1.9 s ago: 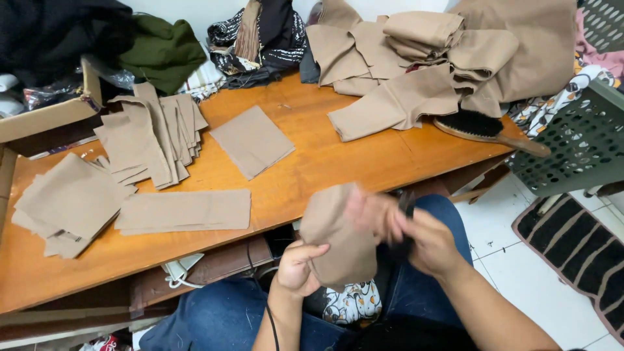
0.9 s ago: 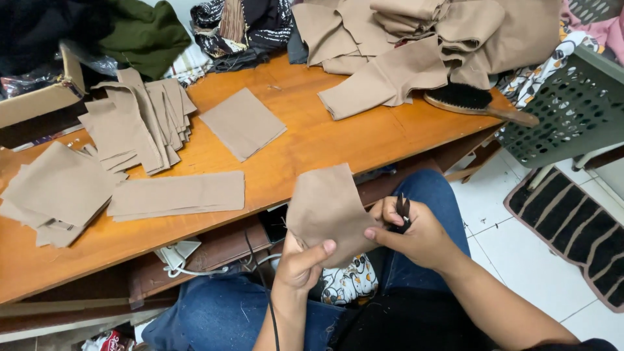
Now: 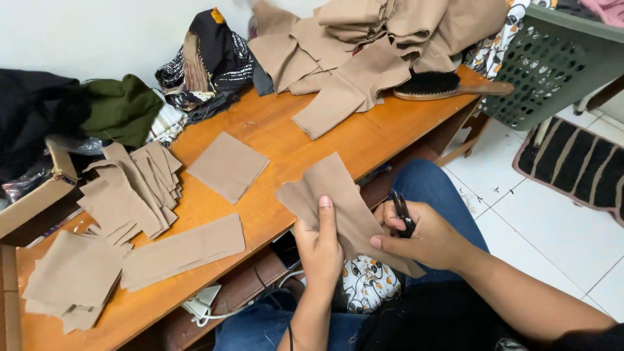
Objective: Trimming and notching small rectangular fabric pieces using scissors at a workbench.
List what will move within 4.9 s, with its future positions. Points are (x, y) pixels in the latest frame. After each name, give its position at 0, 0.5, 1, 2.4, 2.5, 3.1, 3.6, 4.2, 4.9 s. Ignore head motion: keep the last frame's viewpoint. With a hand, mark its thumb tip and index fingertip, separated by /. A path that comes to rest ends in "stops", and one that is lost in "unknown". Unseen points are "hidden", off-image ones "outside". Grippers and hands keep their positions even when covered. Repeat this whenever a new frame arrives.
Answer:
tan fabric piece: (341, 210) (348, 223) (352, 231) (337, 233) (337, 235) (336, 230) (336, 231) (337, 231) (343, 231)
black thread snips: (402, 214) (412, 193) (434, 189) (389, 248) (388, 249) (386, 242) (385, 242) (383, 238) (386, 233)
left hand: (329, 198)/(333, 185) (352, 218)/(348, 206) (361, 229)/(351, 219) (362, 236)/(336, 208) (360, 240)/(333, 212) (365, 237)/(337, 212) (367, 236)/(341, 213) (366, 238)/(341, 215) (371, 240)/(345, 217)
right hand: (373, 241)/(404, 230) (371, 216)/(409, 210) (393, 195)/(433, 200) (385, 227)/(357, 244) (383, 228)/(354, 246) (382, 222)/(367, 262) (383, 224)/(377, 270) (383, 222)/(370, 263) (385, 215)/(374, 254)

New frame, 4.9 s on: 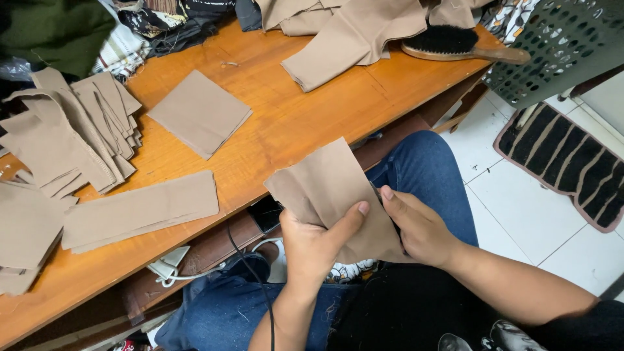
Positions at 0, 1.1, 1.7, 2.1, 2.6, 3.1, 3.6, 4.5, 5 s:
tan fabric piece: (336, 200) (342, 199) (343, 199) (345, 200) (345, 200) (345, 200) (348, 201) (348, 199) (353, 200)
black thread snips: (383, 205) (384, 197) (383, 196) (382, 194) (379, 190) (382, 194) (382, 191) (380, 188) (388, 193)
left hand: (369, 213)/(340, 183) (373, 215)/(349, 184) (365, 200)/(350, 182) (369, 199)/(353, 185) (365, 202)/(349, 186) (364, 198)/(350, 186) (368, 200)/(358, 188) (369, 199)/(358, 188) (374, 202)/(362, 189)
right hand: (384, 185)/(367, 227) (392, 186)/(365, 217) (391, 185)/(371, 225) (388, 183)/(368, 224) (389, 181)/(366, 222) (388, 182)/(363, 216) (390, 178)/(367, 219) (391, 179)/(363, 215) (394, 173)/(360, 204)

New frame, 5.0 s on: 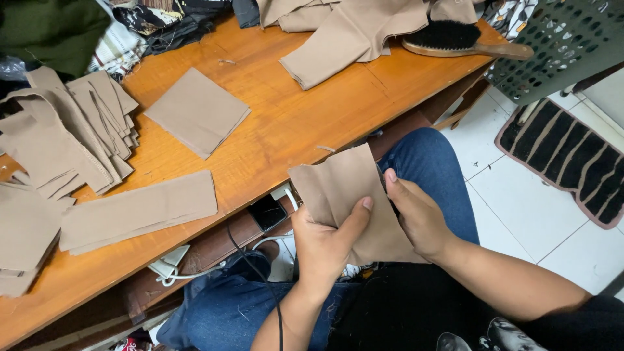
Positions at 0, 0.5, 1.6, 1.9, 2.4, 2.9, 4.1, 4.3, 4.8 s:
black thread snips: (388, 193) (381, 186) (392, 193) (391, 189) (391, 191) (387, 185) (382, 171) (382, 168) (389, 188)
right hand: (394, 172)/(360, 204) (388, 167)/(351, 206) (399, 167)/(360, 191) (395, 164)/(355, 191) (399, 165)/(358, 187) (395, 160)/(352, 188) (394, 162)/(354, 196) (388, 161)/(354, 191) (394, 159)/(398, 200)

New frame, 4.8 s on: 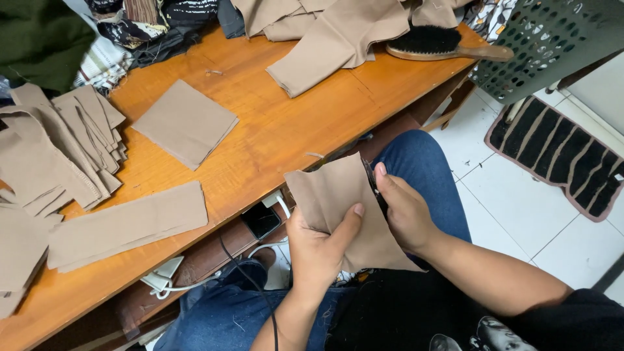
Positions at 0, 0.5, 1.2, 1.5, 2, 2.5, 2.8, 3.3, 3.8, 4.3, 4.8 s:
tan fabric piece: (344, 207) (344, 204) (347, 209) (348, 208) (348, 207) (318, 193) (328, 193) (337, 199) (330, 183) (325, 196) (325, 203)
black thread snips: (376, 192) (377, 194) (376, 187) (375, 181) (380, 172) (383, 189) (387, 184) (395, 168) (403, 168) (399, 179) (392, 185)
left hand: (359, 207)/(349, 199) (355, 204)/(345, 187) (360, 209)/(348, 195) (360, 209)/(348, 192) (360, 206)/(347, 191) (291, 175)/(298, 173) (306, 173)/(320, 165) (348, 191)/(344, 187) (301, 173)/(313, 174) (268, 165)/(289, 166) (280, 163)/(299, 164)
right hand: (380, 164)/(386, 204) (377, 168)/(341, 192) (379, 159)/(346, 191) (378, 157)/(343, 193) (389, 150)/(385, 193) (350, 214)/(383, 206) (348, 236)/(381, 195) (347, 176)/(391, 184) (354, 182)/(399, 187) (353, 190)/(395, 199) (349, 199)/(390, 206)

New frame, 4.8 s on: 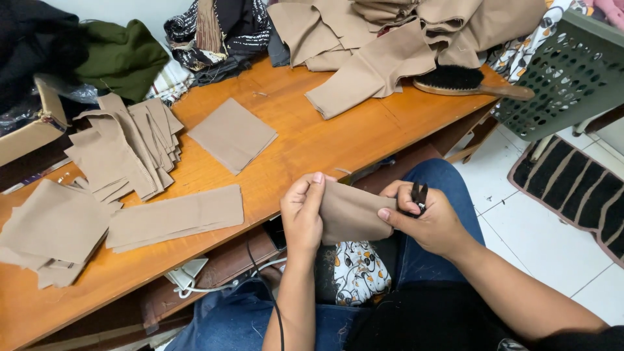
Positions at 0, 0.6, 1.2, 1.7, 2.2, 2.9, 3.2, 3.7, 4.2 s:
tan fabric piece: (354, 213) (353, 240) (366, 229) (365, 220) (339, 167) (326, 168) (329, 163) (347, 151) (353, 150)
black thread snips: (417, 200) (426, 203) (428, 202) (429, 193) (387, 191) (398, 175) (387, 183) (396, 193) (398, 189)
left hand: (318, 173)/(334, 176) (311, 178)/(322, 178) (340, 190)/(340, 186) (345, 205)/(342, 197) (351, 125)/(340, 134) (369, 182)/(370, 176) (358, 173)/(367, 185) (379, 165)/(396, 181) (383, 167)/(395, 187)
right hand: (377, 211)/(414, 219) (387, 214)/(424, 221) (391, 217)/(427, 222) (392, 204)/(429, 209) (362, 185)/(385, 194) (383, 168)/(374, 182) (390, 174)/(377, 193) (398, 180)/(387, 204) (398, 176)/(393, 198)

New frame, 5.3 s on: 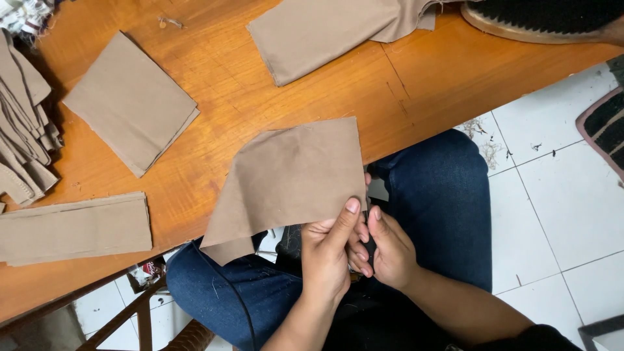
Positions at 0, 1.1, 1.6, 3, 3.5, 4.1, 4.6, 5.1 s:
tan fabric piece: (293, 180) (300, 187) (310, 194) (313, 198) (314, 202) (314, 204) stops
black thread snips: (371, 229) (376, 218) (385, 205) (388, 201) (391, 197) (389, 200) (389, 195) (392, 193)
left hand: (344, 203)/(341, 199) (350, 201)/(346, 197) (364, 215)/(357, 216) (369, 221)/(361, 209) (371, 225)/(366, 220) (373, 226)/(369, 226) (374, 227)/(373, 233) (373, 227)/(368, 229)
right hand: (374, 209)/(358, 247) (382, 198)/(356, 226) (394, 189)/(350, 191) (395, 184)/(356, 195) (399, 180)/(360, 206) (398, 179)/(365, 190) (397, 178)/(354, 191) (406, 178)/(370, 179)

